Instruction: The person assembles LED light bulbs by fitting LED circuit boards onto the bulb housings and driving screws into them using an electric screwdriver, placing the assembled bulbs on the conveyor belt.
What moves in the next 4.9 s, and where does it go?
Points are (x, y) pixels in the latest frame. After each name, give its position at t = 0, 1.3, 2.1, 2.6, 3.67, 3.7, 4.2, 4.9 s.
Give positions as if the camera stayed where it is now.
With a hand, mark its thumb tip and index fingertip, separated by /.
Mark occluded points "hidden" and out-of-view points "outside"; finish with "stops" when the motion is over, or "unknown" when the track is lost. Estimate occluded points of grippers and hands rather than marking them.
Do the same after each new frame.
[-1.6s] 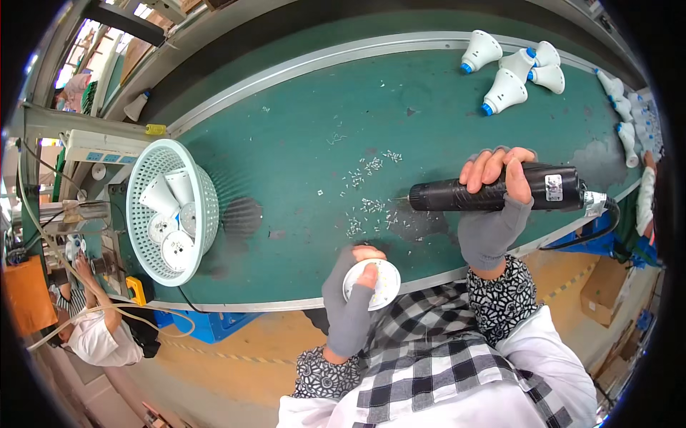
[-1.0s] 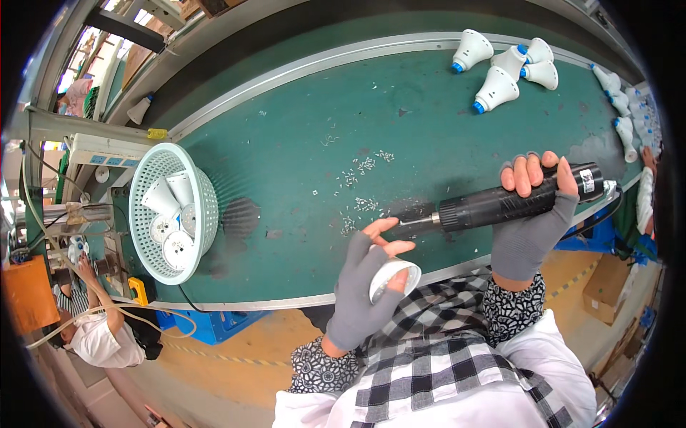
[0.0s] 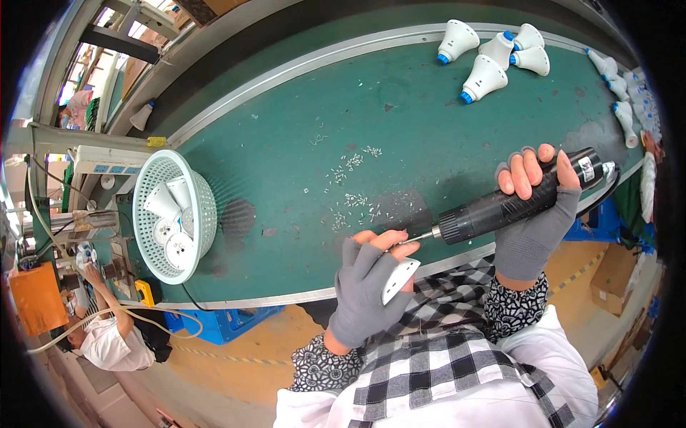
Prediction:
black electric screwdriver: (514, 203) (533, 254) (528, 259) (524, 269) (539, 241) (539, 241) (498, 187) (522, 108)
white LED bulb with blue base: (397, 280) (383, 264) (390, 264) (394, 262) (383, 260) (381, 262) (423, 88) (496, 38)
left hand: (406, 275)/(413, 247) (380, 246)/(391, 238) (387, 246)/(396, 238) (393, 247)/(394, 237) (327, 227)/(406, 231) (326, 227)/(408, 233) (398, 63)/(417, 76) (508, 39)/(492, 27)
right hand: (565, 159)/(550, 158) (598, 269)/(582, 232) (580, 287)/(568, 239) (555, 299)/(556, 252) (573, 206)/(564, 208) (567, 208)/(559, 211) (505, 149)/(497, 151) (529, 83)/(527, 87)

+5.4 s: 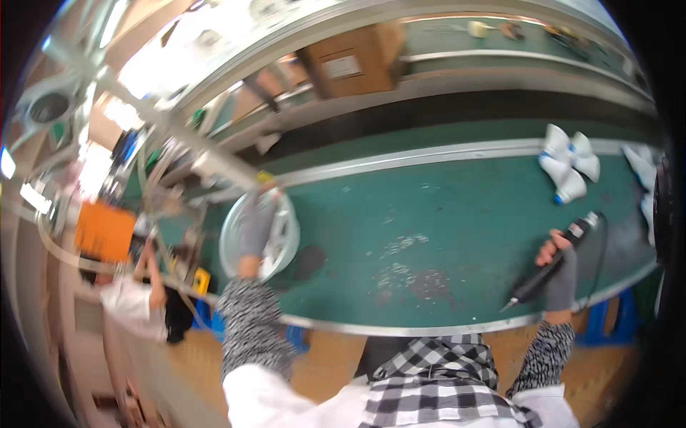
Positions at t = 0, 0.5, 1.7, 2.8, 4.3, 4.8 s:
black electric screwdriver: (552, 262) (521, 284) (464, 306) (476, 264) (501, 284) (502, 284)
white LED bulb with blue base: hidden (234, 208) (429, 301) (374, 312) (415, 327) (412, 330)
left hand: (276, 198)/(271, 189) (246, 220)/(229, 192) (417, 290)/(433, 276) (385, 314)/(384, 296) (418, 330)/(428, 304) (419, 339)/(428, 308)
right hand: (557, 237)/(552, 233) (515, 268)/(512, 264) (440, 308)/(444, 290) (488, 246)/(489, 246) (528, 270)/(526, 260) (534, 264)/(528, 257)

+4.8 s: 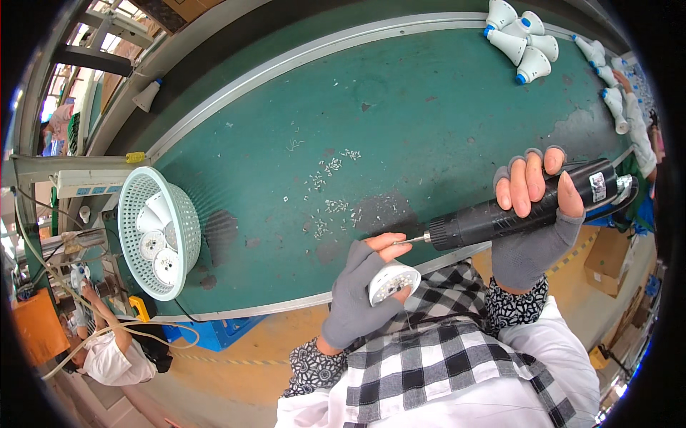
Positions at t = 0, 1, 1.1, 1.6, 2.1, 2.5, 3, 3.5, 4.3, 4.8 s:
black electric screwdriver: (522, 209) (535, 208) (541, 227) (521, 264) (518, 261) (527, 258) (547, 230) (549, 199) (421, 217) (481, 176)
white LED bulb with blue base: (392, 282) (379, 271) (377, 261) (383, 259) (386, 259) (390, 257) (392, 255) (391, 254) (379, 276) (347, 283)
left hand: (405, 291)/(405, 248) (400, 281)/(391, 248) (396, 266)/(385, 239) (399, 261)/(385, 237) (402, 264)/(389, 238) (405, 265)/(393, 238) (409, 255)/(394, 229) (405, 253)/(391, 227) (393, 290)/(392, 244) (369, 289)/(357, 260)
right hand: (567, 178)/(555, 167) (596, 188)/(578, 168) (605, 217)/(589, 193) (566, 298)/(565, 240) (554, 295)/(559, 231) (536, 287)/(538, 235) (513, 274)/(508, 198) (424, 215)/(457, 170) (397, 265)/(380, 228) (485, 149)/(485, 135)

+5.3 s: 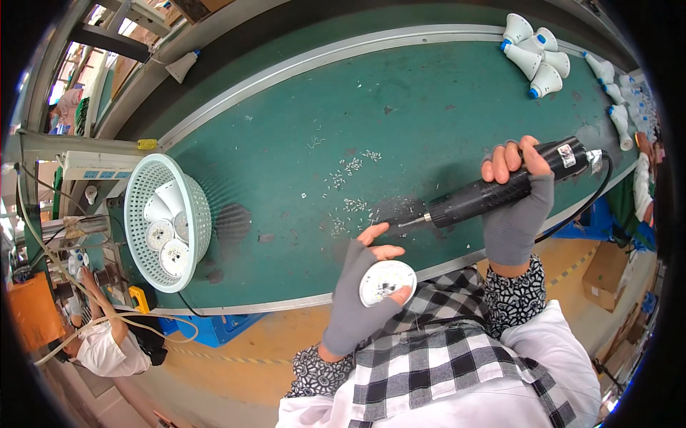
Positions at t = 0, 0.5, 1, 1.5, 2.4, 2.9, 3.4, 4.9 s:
black electric screwdriver: (506, 185) (520, 199) (529, 201) (537, 202) (542, 203) (556, 234) (546, 258) (549, 264)
white LED bulb with blue base: (387, 285) (410, 292) (411, 291) (411, 292) (413, 293) (393, 268) (393, 268) (400, 263)
left hand: (407, 291)/(398, 253) (424, 296)/(423, 254) (419, 291)/(422, 253) (424, 297)/(425, 253) (420, 295)/(431, 258) (411, 273)/(398, 246) (406, 267)/(388, 243) (413, 263)/(400, 240)
right hand: (531, 150)/(525, 149) (552, 157)/(544, 156) (562, 165)/(554, 159) (574, 169)/(565, 159) (574, 183)/(565, 161) (610, 226)/(602, 198) (578, 270)/(585, 224) (545, 282)/(571, 236)

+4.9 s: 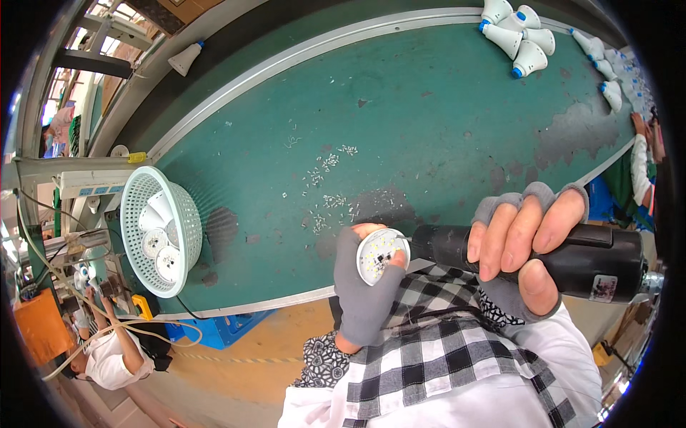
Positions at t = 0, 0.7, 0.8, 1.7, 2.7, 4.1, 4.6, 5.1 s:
black electric screwdriver: (527, 256) (426, 231) (421, 236) (490, 173) (505, 184) (520, 190) (520, 194) (535, 240)
white LED bulb with blue base: (383, 257) (371, 247) (362, 255) (364, 275) (392, 277) (398, 279) (396, 276) (383, 265)
left hand: (396, 256)/(381, 234) (346, 239)/(372, 214) (374, 247)/(375, 232) (375, 268)/(367, 245) (402, 274)/(408, 246) (403, 273)/(414, 248) (405, 274)/(412, 248) (384, 251)/(388, 241)
right hand: (521, 277)/(554, 224) (392, 246)/(392, 223) (395, 253)/(396, 233) (507, 138)/(508, 138) (538, 140)/(529, 135) (552, 159)/(544, 149) (549, 182)/(546, 159) (598, 235)/(588, 204)

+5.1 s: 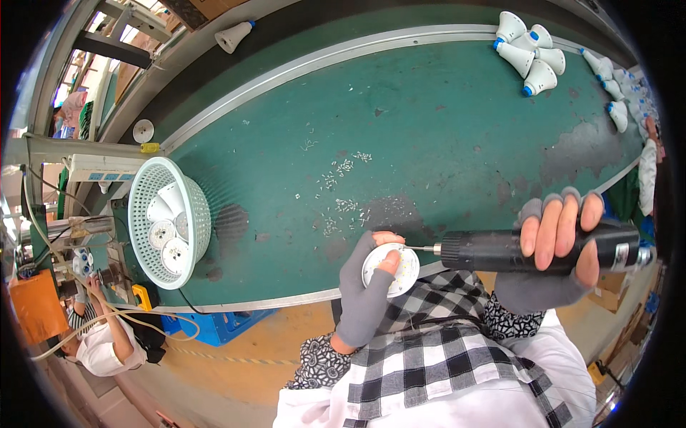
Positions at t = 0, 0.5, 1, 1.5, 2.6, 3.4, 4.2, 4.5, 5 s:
black electric screwdriver: (538, 249) (524, 288) (521, 286) (534, 274) (490, 173) (514, 137) (488, 187) (498, 201) (494, 199)
white LED bulb with blue base: (390, 270) (387, 266) (390, 265) (395, 261) (476, 76) (512, 74) stops
white LED bulb with blue base: (234, 35) (234, 35) (234, 35) (234, 35) (234, 35) (248, 20) (477, 187) (477, 221) (438, 241)
left hand: (393, 256)/(397, 246) (389, 253)/(389, 242) (392, 253)/(392, 242) (398, 250)/(397, 239) (475, 49)/(472, 63) (261, 44)/(260, 21) (401, 167)/(423, 160) (424, 212)/(418, 169) (445, 237)/(422, 190)
right hand: (597, 245)/(589, 218) (545, 326)/(568, 277) (532, 327)/(560, 280) (531, 302)/(562, 252) (502, 140)/(500, 148) (525, 106)/(515, 101) (461, 195)/(454, 152) (467, 211)/(461, 172) (464, 215)/(452, 177)

